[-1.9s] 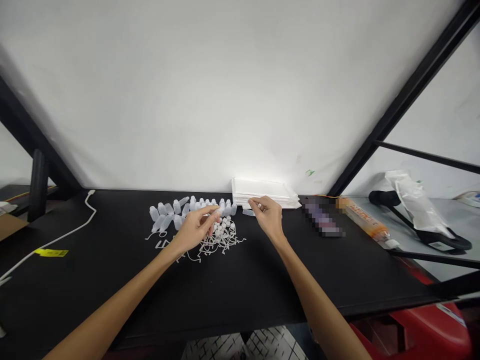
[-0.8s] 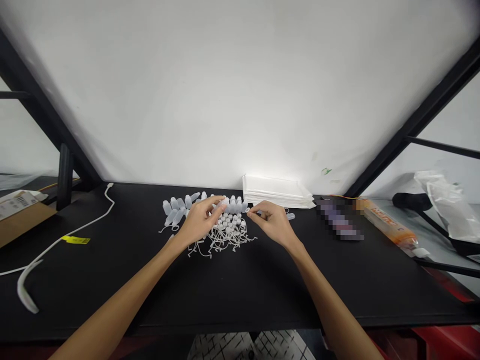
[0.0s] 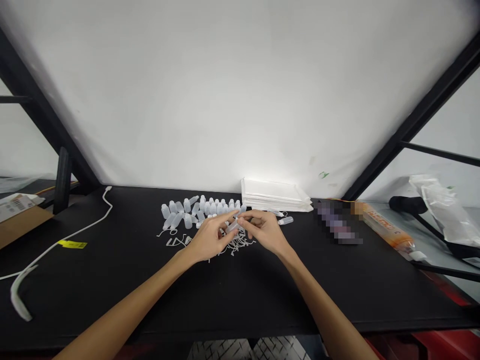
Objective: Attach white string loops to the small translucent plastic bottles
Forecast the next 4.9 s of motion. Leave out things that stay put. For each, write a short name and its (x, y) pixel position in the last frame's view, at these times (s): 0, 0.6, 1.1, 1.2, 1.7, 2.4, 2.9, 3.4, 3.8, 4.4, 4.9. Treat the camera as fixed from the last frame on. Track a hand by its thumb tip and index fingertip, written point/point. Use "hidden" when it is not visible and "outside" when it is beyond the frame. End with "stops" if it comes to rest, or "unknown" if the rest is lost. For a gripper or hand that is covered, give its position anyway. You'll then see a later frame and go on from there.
small translucent plastic bottle: (232, 227) (244, 219) (239, 213) (240, 212) stops
small translucent plastic bottle: hidden hidden hidden hidden hidden (270, 209) (231, 221) (228, 225) (228, 221) (218, 210) (223, 226)
white cap with string loop: hidden hidden hidden hidden hidden (263, 206) (238, 218) (237, 220) (236, 216) (220, 200) (230, 227)
left hand: (237, 229)/(241, 211) (216, 204)/(219, 200) (216, 205)/(222, 204) (216, 205)/(222, 204) (218, 206)/(222, 206) (223, 213)/(228, 211) (233, 223)/(236, 216) (235, 225)/(237, 221) (236, 219)/(237, 230) (222, 202)/(221, 211) (228, 215)/(228, 226)
right hand: (239, 220)/(236, 219) (252, 213)/(249, 213) (244, 211)/(246, 214) (245, 211)/(246, 214) (246, 208)/(248, 210) (260, 206)/(260, 206) (239, 217)/(235, 216) (240, 216)/(238, 220) (242, 206)/(241, 213) (227, 222)/(226, 230) (232, 220)/(236, 233)

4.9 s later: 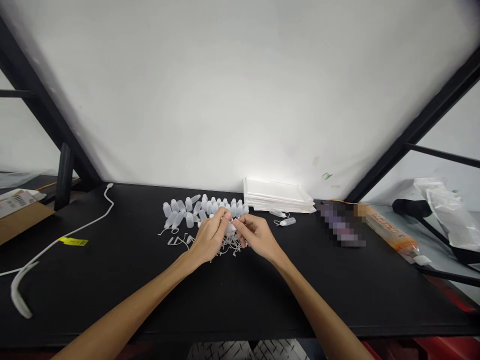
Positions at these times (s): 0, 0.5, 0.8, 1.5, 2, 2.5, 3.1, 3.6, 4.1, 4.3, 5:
small translucent plastic bottle: (226, 226) (223, 226) (222, 225) (222, 227) (215, 214) (209, 209) (222, 213) (230, 219) (238, 222) (240, 220) (219, 211)
white cap with string loop: (233, 227) (231, 225) (231, 224) (229, 225) (268, 215) (256, 224) (245, 223) hidden hidden hidden hidden
left hand: (231, 216)/(230, 226) (223, 204)/(222, 221) (224, 206)/(223, 221) (224, 206)/(228, 221) (217, 201)/(217, 211) (216, 201)/(215, 210) (228, 209)/(229, 213) (238, 218)/(242, 214) (242, 224)/(243, 220) (244, 222)/(243, 231) (227, 209)/(228, 204)
right hand: (235, 221)/(239, 234) (231, 228)/(224, 225) (233, 227)/(225, 219) (233, 228)/(229, 225) (267, 214)/(262, 210) (258, 225)/(255, 222) (252, 225)/(246, 223) (245, 214)/(239, 214) (246, 213)/(245, 220) (250, 207)/(248, 215) (257, 218)/(256, 224)

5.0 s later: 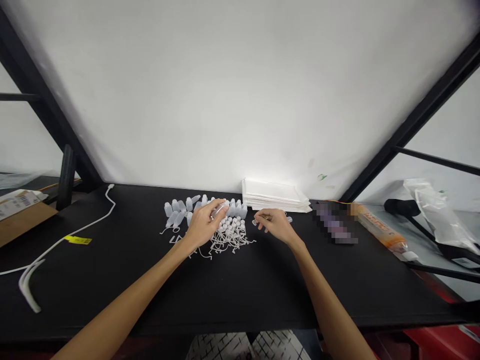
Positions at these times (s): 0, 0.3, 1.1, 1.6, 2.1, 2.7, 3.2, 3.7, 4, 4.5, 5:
small translucent plastic bottle: (221, 208) (222, 210) (244, 213) (252, 213) (248, 211) stops
small translucent plastic bottle: (289, 219) (289, 219) (289, 219) (289, 219) (288, 221) (286, 222) (264, 224) (243, 226) (238, 225) (236, 223) (219, 210)
white cap with string loop: (281, 221) (281, 221) (281, 221) (281, 221) (280, 221) (278, 221) (260, 214) (242, 219) (241, 220) (243, 219) (229, 204)
left hand: (227, 207)/(228, 203) (228, 209)/(227, 204) (239, 218)/(243, 211) (239, 222)/(243, 224) (239, 221)/(242, 223) (236, 220)/(240, 222) (240, 223)/(243, 226) (242, 224)/(243, 228) (238, 226)/(241, 225) (246, 224)/(249, 224) (236, 211)/(239, 213)
right hand: (256, 217)/(255, 223) (252, 224)/(251, 227) (244, 219)/(245, 217) (251, 219)/(254, 220) (268, 213)/(266, 207) (284, 225)/(280, 224) (258, 223)/(256, 219) (238, 230)/(237, 225) (243, 223)/(240, 222) (249, 213)/(246, 215) (250, 212)/(248, 216)

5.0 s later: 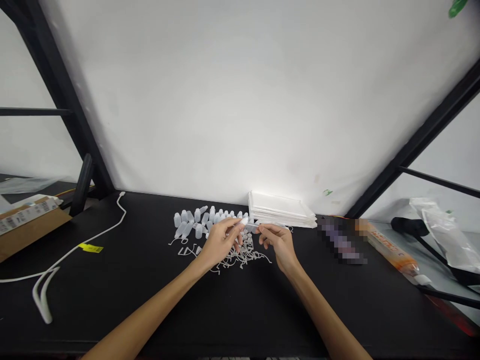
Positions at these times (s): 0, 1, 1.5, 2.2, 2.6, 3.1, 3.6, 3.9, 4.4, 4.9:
small translucent plastic bottle: (238, 227) (246, 233) (247, 239) (247, 250) (247, 249) (246, 251) (229, 236) (237, 237) (247, 237) (254, 242)
white cap with string loop: (245, 221) (248, 238) (248, 240) (248, 240) (248, 241) (248, 245) (270, 232) (258, 242) stops
left hand: (246, 226)/(248, 227) (243, 226)/(237, 241) (245, 226)/(236, 239) (246, 227)/(238, 237) (245, 225)/(237, 237) (242, 218)/(233, 238) (228, 211)/(224, 233) (235, 221)/(228, 234) (248, 230)/(248, 226) (254, 239)/(258, 232)
right hand: (259, 226)/(256, 230) (245, 240)/(248, 255) (243, 245)/(237, 240) (245, 243)/(241, 234) (244, 244)/(239, 236) (248, 245)/(240, 241) (270, 232)/(266, 231) (261, 244)/(255, 234) (261, 230)/(257, 229) (256, 235)/(250, 229)

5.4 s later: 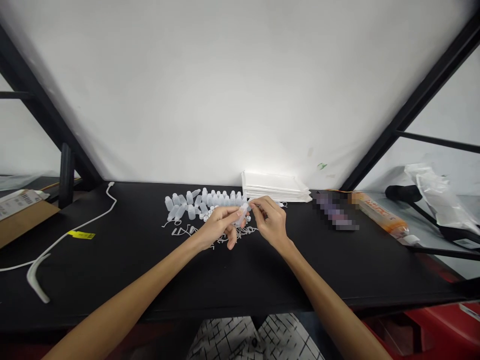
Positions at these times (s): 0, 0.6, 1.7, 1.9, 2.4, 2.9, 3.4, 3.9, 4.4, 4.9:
small translucent plastic bottle: (241, 211) (242, 212) (228, 205) (238, 210) (274, 198) (256, 201) (255, 202) (255, 202) hidden hidden
small translucent plastic bottle: (275, 203) (275, 203) (275, 203) (275, 203) (275, 203) (275, 203) (275, 203) (281, 204) (244, 205) (236, 215)
white cap with string loop: (281, 205) (281, 205) (281, 205) (281, 205) (281, 205) (281, 205) (281, 205) (268, 206) (251, 208) (243, 214)
left hand: (245, 211)/(247, 223) (246, 210)/(240, 226) (237, 208)/(235, 201) (243, 218)/(239, 209) (244, 216)/(242, 218) (242, 217)/(239, 228) (242, 216)/(239, 228) (242, 217)/(239, 228) (242, 213)/(240, 196) (242, 215)/(244, 213)
right hand: (254, 205)/(248, 207) (258, 202)/(251, 202) (256, 215)/(256, 218) (253, 212)/(251, 213) (268, 199)/(266, 198) (258, 203)/(255, 196) (278, 197)/(275, 195) (279, 206)/(280, 206) (251, 211)/(250, 211) (249, 214)/(244, 212)

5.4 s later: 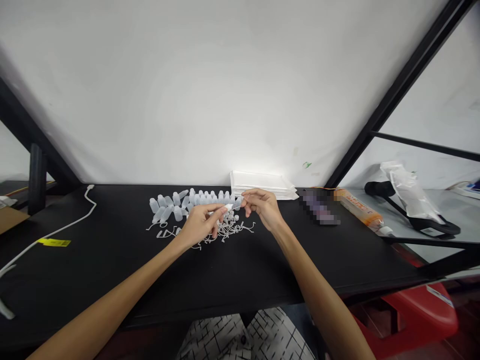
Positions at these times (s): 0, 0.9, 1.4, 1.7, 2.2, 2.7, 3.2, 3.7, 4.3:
small translucent plastic bottle: (222, 210) (214, 213) (214, 215) (213, 214) (216, 214) (213, 215) (207, 207) (211, 203) (218, 206)
white cap with string loop: (229, 207) (222, 210) (220, 213) (218, 212) (221, 212) (222, 215) (258, 200) (245, 214) (241, 215)
left hand: (228, 209)/(228, 216) (218, 200)/(218, 210) (219, 202)/(212, 213) (221, 202)/(214, 212) (221, 204)/(217, 214) (221, 201)/(215, 213) (215, 196)/(213, 206) (217, 198)/(218, 206) (225, 203)/(232, 209)
right hand: (242, 199)/(240, 199) (226, 206)/(227, 217) (220, 215)/(221, 219) (220, 216)/(219, 212) (223, 214)/(218, 210) (225, 216)/(215, 213) (258, 202)/(254, 198) (248, 214)/(244, 212) (240, 208)/(236, 206)

